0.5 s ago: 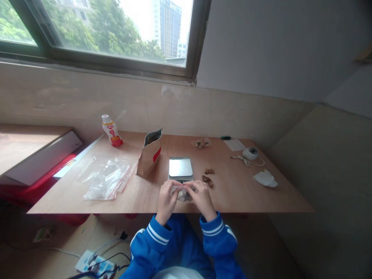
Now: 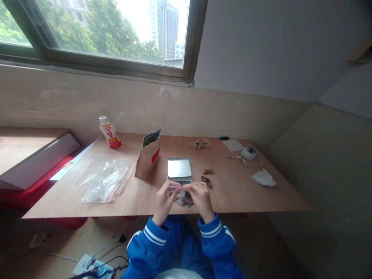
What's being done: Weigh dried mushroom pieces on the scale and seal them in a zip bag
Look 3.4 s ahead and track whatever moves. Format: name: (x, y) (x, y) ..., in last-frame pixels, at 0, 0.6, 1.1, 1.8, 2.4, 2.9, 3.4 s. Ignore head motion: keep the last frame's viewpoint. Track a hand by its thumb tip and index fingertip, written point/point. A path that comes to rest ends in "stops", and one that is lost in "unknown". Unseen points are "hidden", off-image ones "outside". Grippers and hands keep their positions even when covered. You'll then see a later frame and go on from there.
clear zip bag of dried mushrooms: (183, 196) (179, 195) (178, 194) (200, 156) (202, 154) stops
loose dried mushroom pieces: (207, 178) (207, 178) (207, 178) (207, 178) (207, 178) (202, 170) (176, 164)
left hand: (179, 188)/(179, 186) (169, 184)/(172, 185) (160, 181)/(167, 183) (159, 184)/(163, 188) (158, 184)/(161, 187) (150, 175)/(134, 170) (144, 177)/(141, 175)
right hand: (185, 186)/(183, 189) (188, 189)/(185, 188) (191, 189)/(188, 191) (201, 158)/(206, 151) (201, 176)/(202, 167) (200, 169)/(196, 167) (176, 166)/(173, 161)

